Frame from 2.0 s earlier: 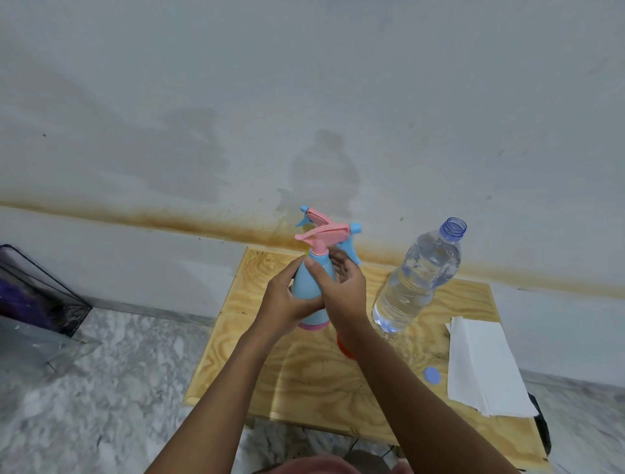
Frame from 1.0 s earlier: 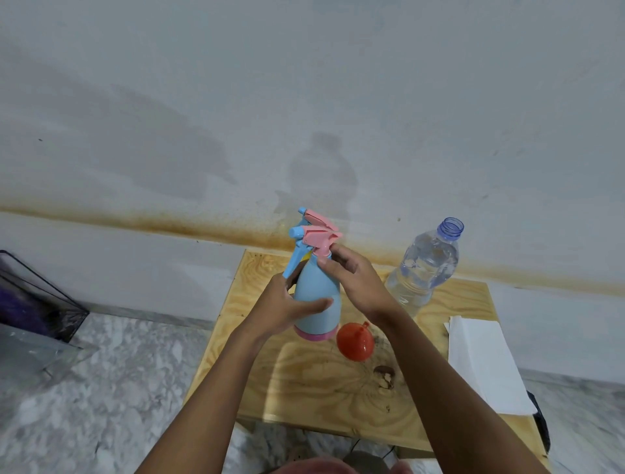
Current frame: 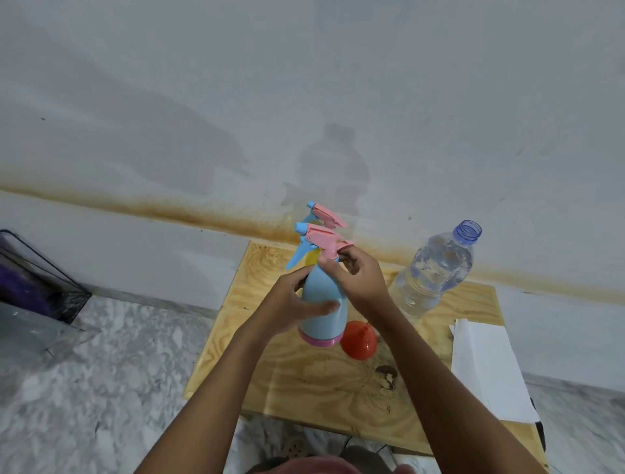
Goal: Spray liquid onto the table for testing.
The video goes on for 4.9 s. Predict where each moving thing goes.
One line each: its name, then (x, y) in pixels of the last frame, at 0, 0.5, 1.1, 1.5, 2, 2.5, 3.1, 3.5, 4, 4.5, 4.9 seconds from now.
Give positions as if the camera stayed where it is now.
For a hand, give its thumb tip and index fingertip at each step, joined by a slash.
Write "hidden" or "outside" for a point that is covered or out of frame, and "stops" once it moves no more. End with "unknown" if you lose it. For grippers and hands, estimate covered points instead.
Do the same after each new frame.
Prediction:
blue spray bottle: (323, 295) (327, 294) (332, 325) (331, 330) (327, 324) (325, 323) (325, 328) (324, 329) (324, 333) stops
left hand: (338, 302)/(337, 274) (334, 319)/(330, 286) (288, 325)/(268, 304) (282, 335)/(257, 309) (283, 331)/(255, 304) stops
right hand: (320, 257)/(320, 253) (311, 240)/(307, 233) (301, 275)/(296, 270) (295, 296)/(286, 287) (294, 286)/(283, 279) (289, 289)/(286, 291) (288, 290)/(289, 295) (286, 289)/(292, 295) (289, 297)/(294, 300) (288, 293)/(291, 301) (287, 293)/(291, 299)

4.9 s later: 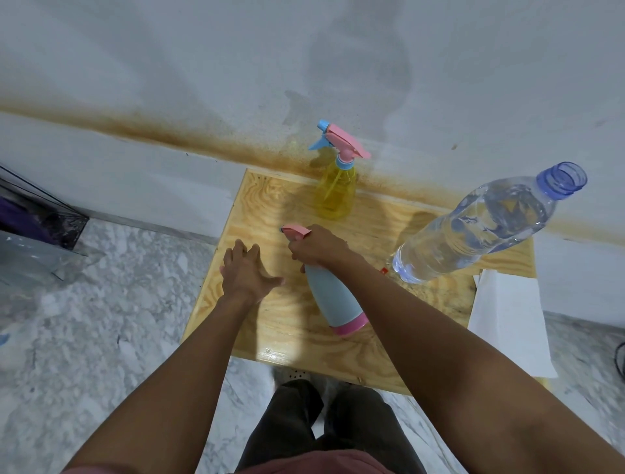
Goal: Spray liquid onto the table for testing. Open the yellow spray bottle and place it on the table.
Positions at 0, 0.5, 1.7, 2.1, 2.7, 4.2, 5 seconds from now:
blue spray bottle: (331, 290) (334, 292) (274, 175) (279, 166) (278, 171) stops
yellow spray bottle: (335, 190) (335, 190) (335, 190) (340, 187) (332, 213) (350, 259) (346, 250)
pink spray nozzle with blue collar and tube: (343, 143) (343, 143) (343, 143) (343, 143) (359, 151) (376, 154) (376, 141)
left hand: (286, 279)/(254, 246) (285, 280)/(253, 244) (293, 176)/(275, 158) (295, 173)/(280, 151) (334, 235)/(306, 193) (377, 254)/(369, 211) (374, 251)/(363, 205)
right hand: (291, 239)/(295, 245) (297, 240)/(298, 244) (341, 178)/(363, 164) (334, 167)/(352, 156) (342, 180)/(353, 174) (368, 179)/(370, 165) (369, 168)/(373, 151)

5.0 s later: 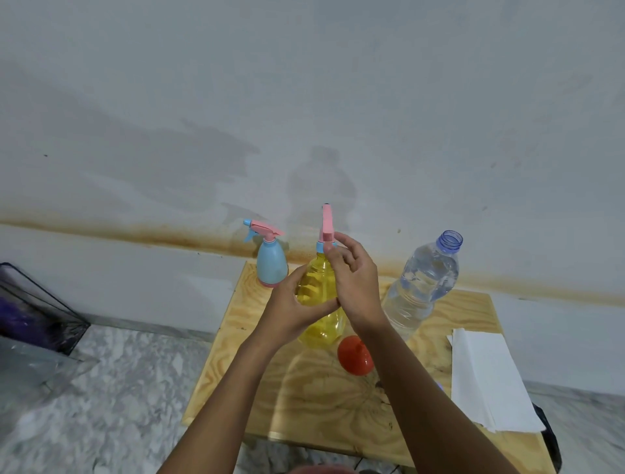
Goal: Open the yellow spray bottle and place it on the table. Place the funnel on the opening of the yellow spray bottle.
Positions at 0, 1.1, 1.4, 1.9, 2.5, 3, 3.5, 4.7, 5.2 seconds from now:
yellow spray bottle: (320, 301) (317, 316) (315, 324) (308, 331) (308, 331) (308, 332) (310, 332) (319, 329) (318, 330)
pink spray nozzle with blue collar and tube: (327, 226) (363, 211) (396, 204) (348, 277) (327, 305) (324, 308) (329, 309) stops
left hand: (341, 301)/(328, 267) (338, 328)/(316, 293) (334, 339)/(315, 307) (329, 346)/(300, 315) (324, 337)/(307, 313) (325, 339)/(308, 313) (327, 339)/(308, 314) (332, 332)/(314, 315) (331, 333)/(312, 314)
right hand: (328, 243)/(331, 233) (356, 234)/(357, 230) (388, 229)/(387, 220) (350, 290)/(354, 287) (332, 315)/(332, 319) (333, 314)/(338, 309) (368, 326)/(369, 313) (405, 287)/(437, 253) (407, 279)/(434, 252)

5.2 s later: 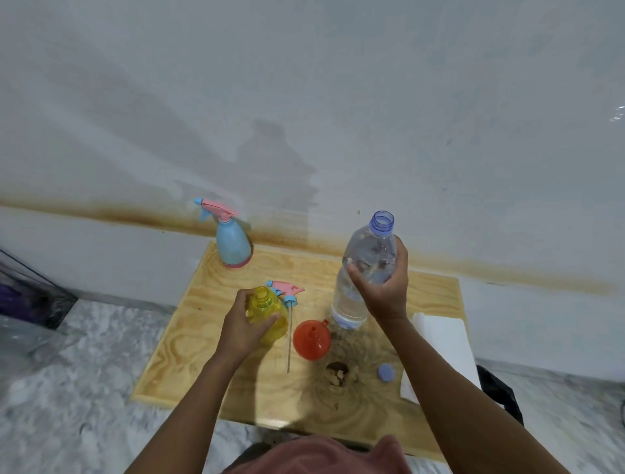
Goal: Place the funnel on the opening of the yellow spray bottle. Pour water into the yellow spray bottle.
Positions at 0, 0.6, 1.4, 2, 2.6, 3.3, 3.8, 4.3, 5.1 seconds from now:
red funnel: (311, 339) (311, 339) (311, 339) (311, 339) (311, 339) (311, 339) (311, 339) (309, 337) (308, 304)
large clear water bottle: (364, 272) (362, 271) (321, 344) (315, 354) (350, 307) (361, 319) (370, 321) (373, 317) (373, 317)
right hand: (350, 264)/(384, 236) (349, 258)/(380, 222) (304, 313)/(316, 267) (304, 323)/(317, 279) (347, 290)/(386, 259) (356, 308)/(397, 279) (344, 335)/(386, 311) (300, 350)/(314, 334) (305, 304)/(313, 302)

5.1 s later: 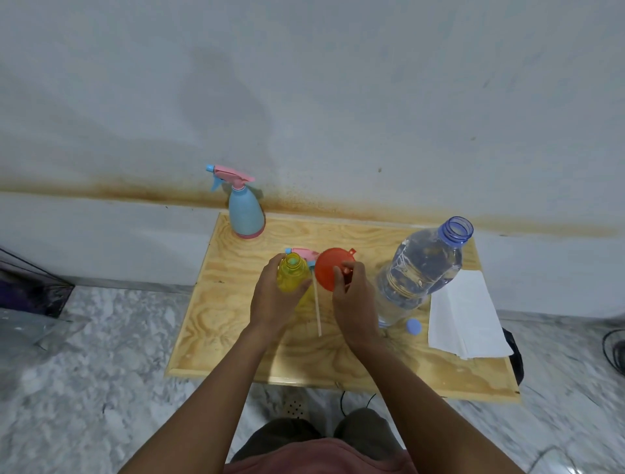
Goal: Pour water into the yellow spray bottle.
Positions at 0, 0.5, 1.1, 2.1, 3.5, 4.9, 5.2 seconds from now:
red funnel: (334, 268) (297, 239) (287, 239) (292, 242) (291, 249) stops
large clear water bottle: (420, 271) (420, 271) (420, 271) (420, 271) (420, 271) (381, 307) (382, 320)
left hand: (313, 279)/(295, 256) (279, 237)/(274, 217) (266, 228)/(267, 224) (268, 231)/(273, 239) (268, 244)/(274, 244) stops
right hand: (338, 267)/(344, 264) (318, 231)/(314, 245) (319, 225)/(305, 238) (313, 244)/(313, 247) (402, 279)/(455, 248) (351, 277)/(354, 236) (343, 284)/(345, 254)

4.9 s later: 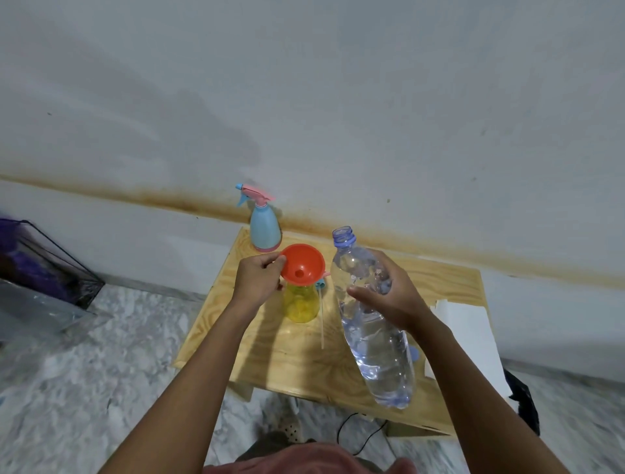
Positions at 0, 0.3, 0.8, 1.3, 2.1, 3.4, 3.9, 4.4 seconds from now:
large clear water bottle: (371, 319) (371, 332) (375, 340) (378, 345) (380, 346) (381, 349) (382, 347) (377, 334)
right hand: (346, 288)/(354, 254) (339, 295)/(344, 268) (337, 290)/(343, 264) (332, 292)/(331, 277) (338, 293)/(339, 279) (336, 294)/(332, 283) (337, 292)/(335, 284) (332, 286)/(331, 262)

